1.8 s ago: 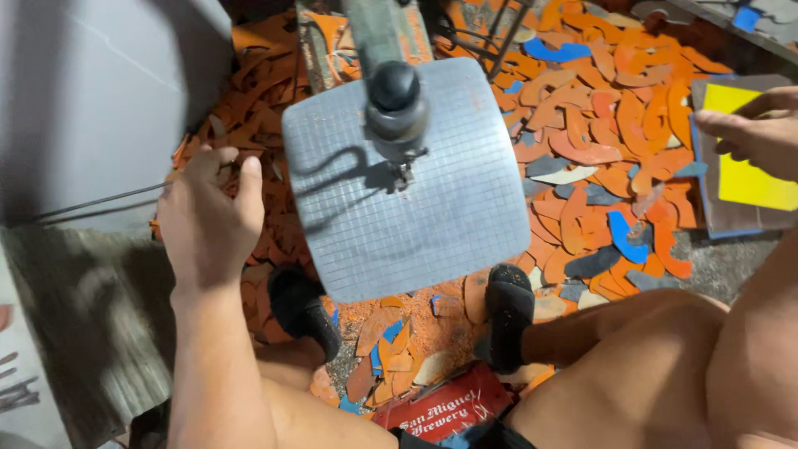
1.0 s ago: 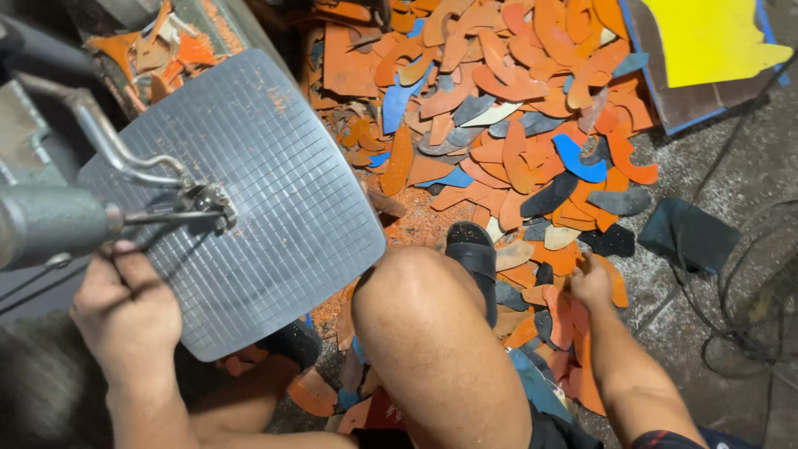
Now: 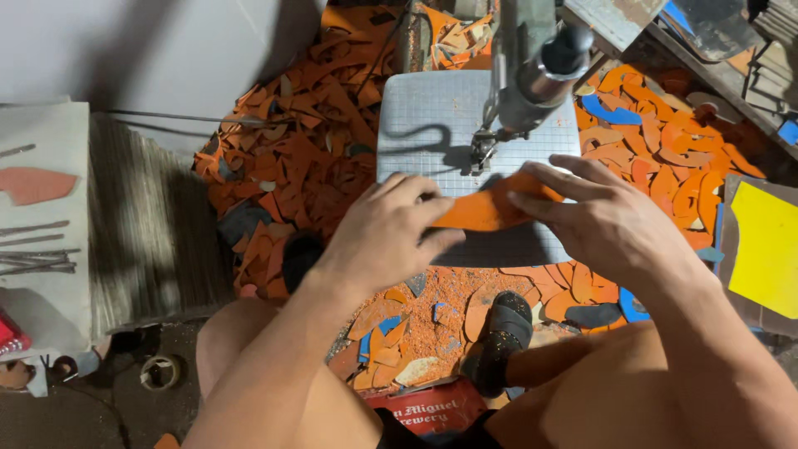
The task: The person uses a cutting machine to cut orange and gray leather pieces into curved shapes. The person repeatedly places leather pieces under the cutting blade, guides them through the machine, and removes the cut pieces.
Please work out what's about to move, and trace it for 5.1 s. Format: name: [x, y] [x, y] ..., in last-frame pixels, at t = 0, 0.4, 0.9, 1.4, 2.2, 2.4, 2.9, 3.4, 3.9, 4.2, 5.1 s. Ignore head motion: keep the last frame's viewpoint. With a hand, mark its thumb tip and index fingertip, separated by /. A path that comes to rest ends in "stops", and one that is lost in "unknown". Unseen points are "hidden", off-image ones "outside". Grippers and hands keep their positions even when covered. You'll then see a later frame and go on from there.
curved orange leather piece: [493, 207] [487, 193] [495, 185] [494, 184] [486, 179] stops
left hand: [458, 234]/[446, 205] [459, 230]/[445, 208] [459, 218]/[453, 190] [460, 215]/[451, 189] [443, 186]/[441, 163] [439, 169]/[436, 148] [444, 156]/[423, 121] [493, 223]/[447, 170] [470, 199]/[441, 145] [460, 182]/[444, 135] [500, 231]/[453, 176]
right hand: [558, 226]/[525, 199] [541, 211]/[518, 180] [542, 202]/[524, 169] [539, 202]/[527, 164] [502, 205]/[517, 176] [491, 209]/[514, 184] [480, 207]/[514, 198] [534, 226]/[529, 194] [503, 236]/[511, 208] [483, 230]/[500, 204] [511, 214]/[519, 148]

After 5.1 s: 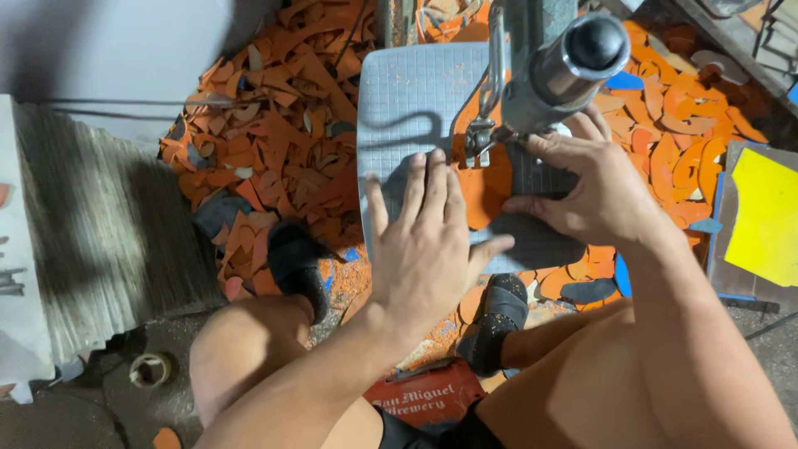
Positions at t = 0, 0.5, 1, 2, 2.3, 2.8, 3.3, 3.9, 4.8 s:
curved orange leather piece: [483, 172] [484, 168] [486, 156] [484, 122] [481, 118] [481, 112] [469, 66] hidden hidden
left hand: [501, 231]/[447, 167] [484, 213]/[450, 162] [463, 190]/[449, 140] [460, 162]/[462, 133] [456, 150]/[466, 120] [456, 141]/[462, 153] [435, 92]/[462, 67] [341, 269]/[324, 263] [414, 342]/[417, 322]
right hand: [513, 209]/[523, 133] [496, 209]/[518, 139] [482, 199]/[520, 139] [509, 168]/[521, 138] [508, 167]/[521, 142] [514, 155]/[526, 142] [581, 113]/[564, 86] [686, 201]/[691, 186] [671, 227]/[680, 215]

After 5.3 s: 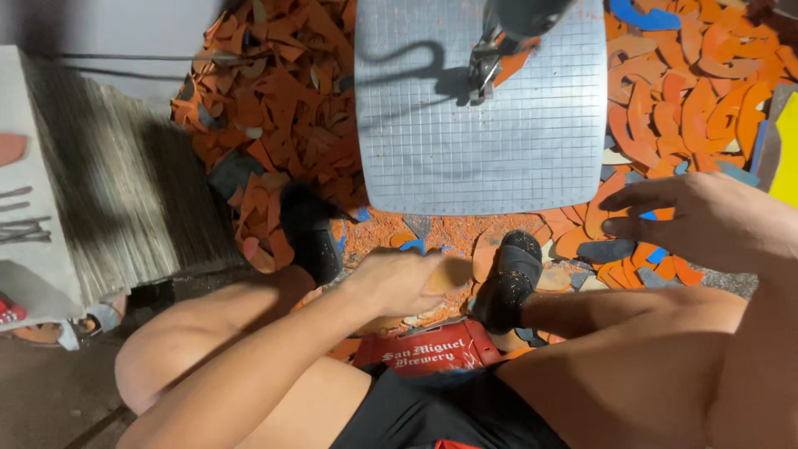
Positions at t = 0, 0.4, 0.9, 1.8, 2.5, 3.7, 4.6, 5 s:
tan leather scrap: [443, 274] [442, 249] [442, 249] hidden hidden hidden hidden hidden
left hand: [438, 301]/[431, 257] [393, 321]/[391, 300] [398, 296]/[378, 276] [364, 266]/[358, 230] [376, 288]/[356, 276] [440, 193]/[423, 167] [441, 177]/[426, 161] [421, 154]/[424, 144]
right hand: [611, 229]/[619, 208] [623, 225]/[631, 209] [524, 264]/[524, 258] [530, 213]/[543, 211] [456, 288]/[462, 274] [558, 166]/[534, 135] [551, 150]/[537, 116] [536, 161]/[529, 125]

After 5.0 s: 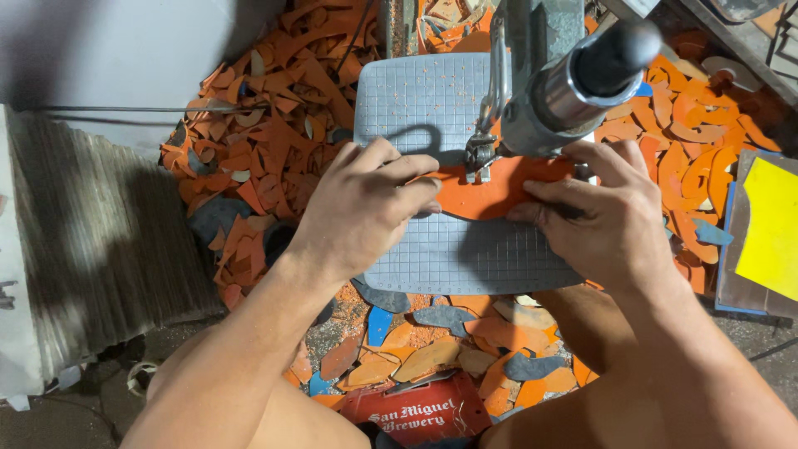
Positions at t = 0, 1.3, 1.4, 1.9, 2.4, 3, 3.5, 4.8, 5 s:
curved orange leather piece: [489, 190] [487, 181] [484, 179] [486, 181] [486, 177] [487, 175] [487, 165] [478, 153] [478, 149]
left hand: [426, 204]/[429, 195] [436, 169]/[419, 164] [461, 213]/[435, 177] [487, 231]/[445, 166] [466, 196]/[444, 136] [460, 173]/[466, 117] [460, 153]/[474, 88] [473, 202]/[451, 150] [473, 195]/[451, 144]
right hand: [536, 215]/[531, 182] [499, 224]/[520, 182] [532, 233]/[525, 193] [529, 246]/[524, 215] [500, 248]/[502, 215] [464, 230]/[488, 203] [460, 229]/[479, 189] [508, 214]/[504, 154] [505, 212]/[507, 153]

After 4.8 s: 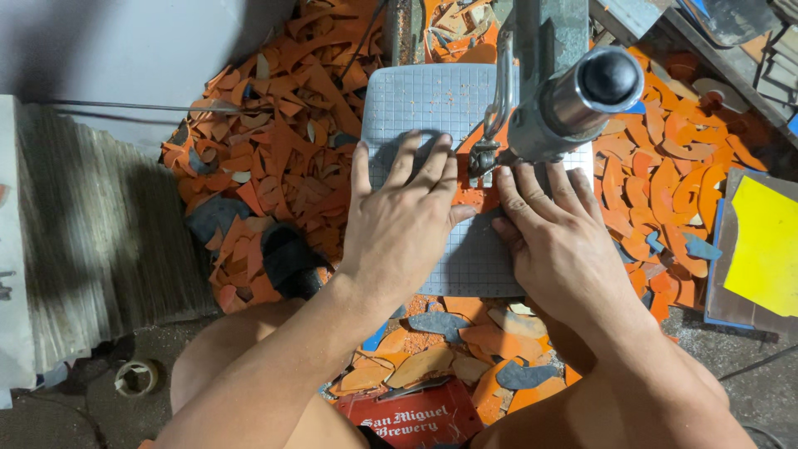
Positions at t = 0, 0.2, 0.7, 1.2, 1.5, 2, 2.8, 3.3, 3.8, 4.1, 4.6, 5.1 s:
curved orange leather piece: [476, 165] [477, 160] [478, 149] [483, 134] [484, 132] [482, 127] hidden hidden hidden hidden hidden hidden
curved gray leather piece: hidden hidden hidden hidden hidden hidden hidden hidden [438, 367] [473, 217] [467, 209] [464, 205]
left hand: [471, 211]/[451, 161] [471, 205]/[451, 155] [468, 193]/[453, 153] [465, 176]/[459, 130] [466, 171]/[463, 128] [459, 155]/[463, 121] [399, 150]/[389, 130] [392, 163]/[382, 130] [397, 165]/[386, 152] [437, 240]/[437, 202] [434, 227]/[428, 193] [430, 219]/[425, 189]
right hand: [504, 224]/[502, 166] [501, 222]/[504, 166] [502, 213]/[504, 166] [499, 203]/[506, 165] [499, 198]/[505, 163] [512, 201]/[512, 164] [554, 217]/[547, 199] [441, 332]/[431, 316] [487, 359]/[476, 333] [511, 279]/[529, 237] [504, 261]/[508, 229] [501, 249]/[505, 219]

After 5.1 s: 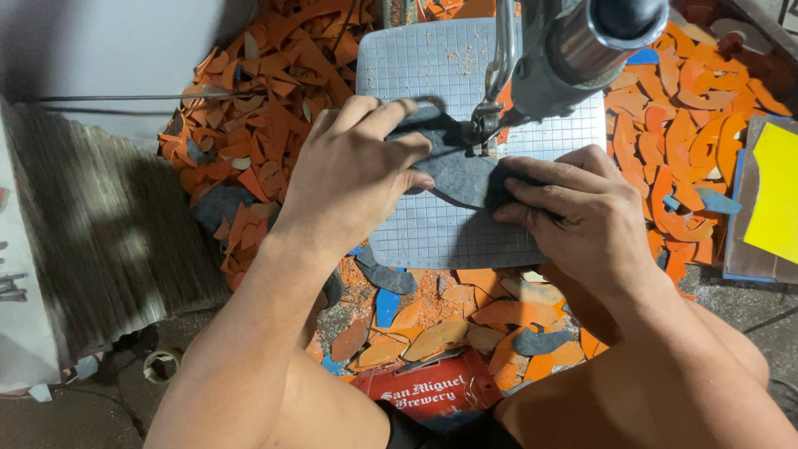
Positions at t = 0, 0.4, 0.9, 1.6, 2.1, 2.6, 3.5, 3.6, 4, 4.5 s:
curved gray leather piece: [464, 172] [466, 169] [478, 170] [486, 162] [483, 160] [470, 173] [474, 148] [473, 145] [470, 139] [470, 132]
left hand: [429, 189]/[422, 158] [435, 186]/[423, 154] [448, 198]/[423, 160] [471, 206]/[453, 175] [474, 205]/[457, 163] [436, 228]/[440, 187] [476, 224]/[462, 184] [483, 224]/[468, 181] [496, 221]/[471, 164] [433, 195]/[429, 163]
right hand: [506, 216]/[509, 184] [510, 208]/[509, 180] [529, 182]/[537, 154] [539, 145]/[560, 115] [542, 135]/[557, 117] [492, 201]/[507, 165] [505, 165]/[508, 139] [506, 161]/[509, 137] [506, 147]/[510, 132] [487, 210]/[511, 185]

